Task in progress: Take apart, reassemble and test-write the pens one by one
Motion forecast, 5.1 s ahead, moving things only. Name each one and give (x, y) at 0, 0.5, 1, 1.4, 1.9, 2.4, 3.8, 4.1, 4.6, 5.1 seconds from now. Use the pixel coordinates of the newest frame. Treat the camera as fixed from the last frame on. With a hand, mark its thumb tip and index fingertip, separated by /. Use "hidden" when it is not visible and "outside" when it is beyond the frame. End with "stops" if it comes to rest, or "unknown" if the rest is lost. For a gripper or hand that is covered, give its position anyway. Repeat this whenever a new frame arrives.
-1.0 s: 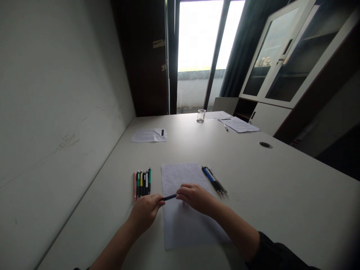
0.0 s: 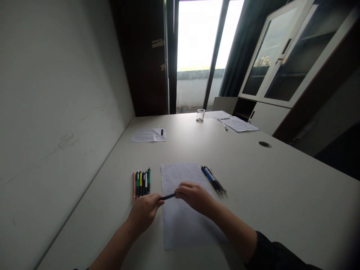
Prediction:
left hand: (162, 200)/(165, 202) (162, 200)/(164, 202) (162, 200)/(164, 202) (162, 200)/(164, 202) (162, 200)/(164, 202) (162, 199)/(163, 204) (160, 202)/(172, 194) stops

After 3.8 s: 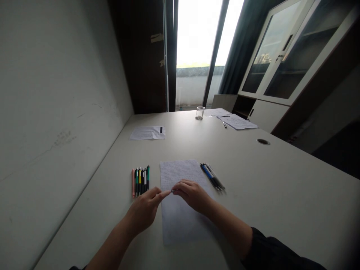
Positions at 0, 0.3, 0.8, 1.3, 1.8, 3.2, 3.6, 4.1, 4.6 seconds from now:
clear pen tip cone: (173, 191) (173, 191) (173, 190) (174, 190) (178, 185) (175, 194) stops
small pen spring: hidden hidden hidden hidden hidden hidden (173, 188) (180, 188) (179, 191)
right hand: (174, 192)/(173, 192) (174, 191)/(173, 191) (174, 192)/(173, 192) (175, 190)/(173, 191) (179, 184)/(176, 185) (174, 190)/(172, 189) (175, 188)/(174, 189) (183, 189)/(181, 190) (183, 193)/(182, 195)

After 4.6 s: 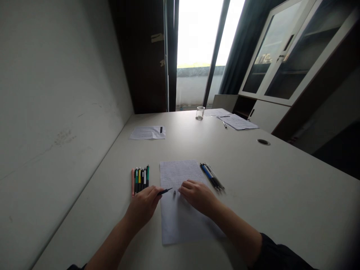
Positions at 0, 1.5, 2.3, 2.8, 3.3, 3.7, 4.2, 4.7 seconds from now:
dark blue pen barrel: (161, 194) (164, 195) (162, 194) (162, 194) (161, 194) (174, 202) (181, 194) (193, 184)
pen ink refill: hidden (175, 191) (184, 183) (192, 187) (181, 196) stops
left hand: (160, 195)/(164, 192) (162, 198)/(167, 194) (161, 196)/(165, 193) (162, 197)/(166, 192) (161, 196)/(166, 192) (172, 206)/(175, 200) (169, 204)/(167, 185) (166, 199)/(170, 189)
right hand: (182, 192)/(181, 195) (181, 191)/(179, 192) (198, 179)/(197, 181) (198, 191)/(194, 192) (190, 205)/(184, 206) (182, 207)/(179, 201) (191, 200)/(189, 199) (191, 192)/(190, 191)

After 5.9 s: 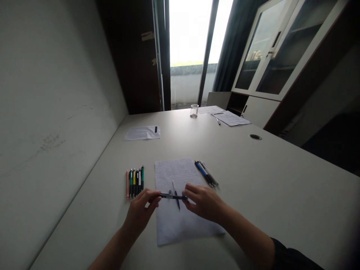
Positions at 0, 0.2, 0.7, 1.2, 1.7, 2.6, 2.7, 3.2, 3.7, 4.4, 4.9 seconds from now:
dark blue pen barrel: (173, 197) (173, 198) (179, 191) (186, 186) (188, 185) (191, 191) (191, 191) (191, 191) (190, 189) (190, 188) (191, 176)
left hand: (159, 199)/(161, 194) (159, 201)/(162, 198) (157, 198)/(159, 188) (161, 200)/(165, 191) (162, 200)/(166, 191) (161, 202)/(167, 200) (161, 203)/(167, 202) (162, 205)/(169, 206) stops
right hand: (186, 199)/(185, 198) (184, 201)/(182, 198) (185, 197)/(183, 195) (190, 194)/(193, 196) (189, 187)/(195, 192) (195, 180)/(199, 188) (195, 181)/(199, 189) (194, 185)/(197, 190) (191, 194)/(196, 194) (192, 193)/(196, 195) (194, 181)/(197, 186)

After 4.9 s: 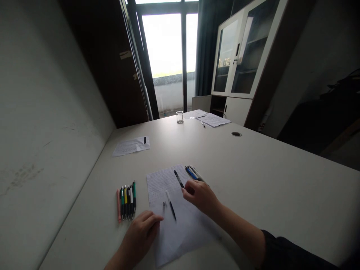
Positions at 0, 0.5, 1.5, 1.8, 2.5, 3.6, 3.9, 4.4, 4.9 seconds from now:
dark blue pen barrel: (181, 184) (170, 207) (163, 220) (164, 223) (159, 221) (156, 217) (156, 218) (156, 217) (159, 218)
pen ink refill: (171, 206) (171, 206) (171, 206) (172, 206) (176, 203) (178, 195) (178, 197) (170, 205) (173, 208)
left hand: (157, 222)/(164, 222) (157, 219)/(156, 220) (160, 224)/(166, 220) (161, 226)/(167, 224) (155, 226)/(160, 222) (154, 222)/(161, 212) (153, 224)/(160, 215) (153, 222)/(159, 211) (155, 224)/(162, 215)
right hand: (185, 189)/(188, 193) (179, 209)/(178, 207) (176, 208)/(170, 206) (178, 212)/(172, 213) (178, 203)/(177, 204) (187, 184)/(185, 184) (188, 184)/(186, 184) (183, 198)/(180, 196) (175, 211)/(174, 207)

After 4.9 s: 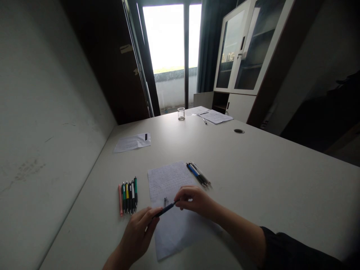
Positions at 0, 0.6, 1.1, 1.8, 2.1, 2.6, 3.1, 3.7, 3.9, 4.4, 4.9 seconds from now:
dark blue pen barrel: (160, 213) (161, 214) (160, 213) (160, 214) (161, 215) (161, 216) (162, 217) (161, 216) (158, 212) (156, 207) (156, 207)
left hand: (157, 219)/(163, 210) (158, 220)/(164, 212) (156, 219)/(164, 211) (159, 218)/(165, 210) (157, 218)/(166, 212) (158, 218)/(166, 214) (159, 219)/(166, 215) (158, 218)/(165, 215) (156, 215)/(163, 210) (153, 212)/(160, 205) (154, 212)/(161, 205)
right hand: (176, 206)/(175, 203) (176, 210)/(176, 206) (179, 205)/(179, 205) (177, 208)/(176, 208) (177, 204)/(177, 204) (172, 199)/(170, 198) (167, 202)/(164, 198) (173, 195)/(170, 196) (174, 191)/(174, 191) (173, 198)/(173, 194) (171, 202)/(171, 198)

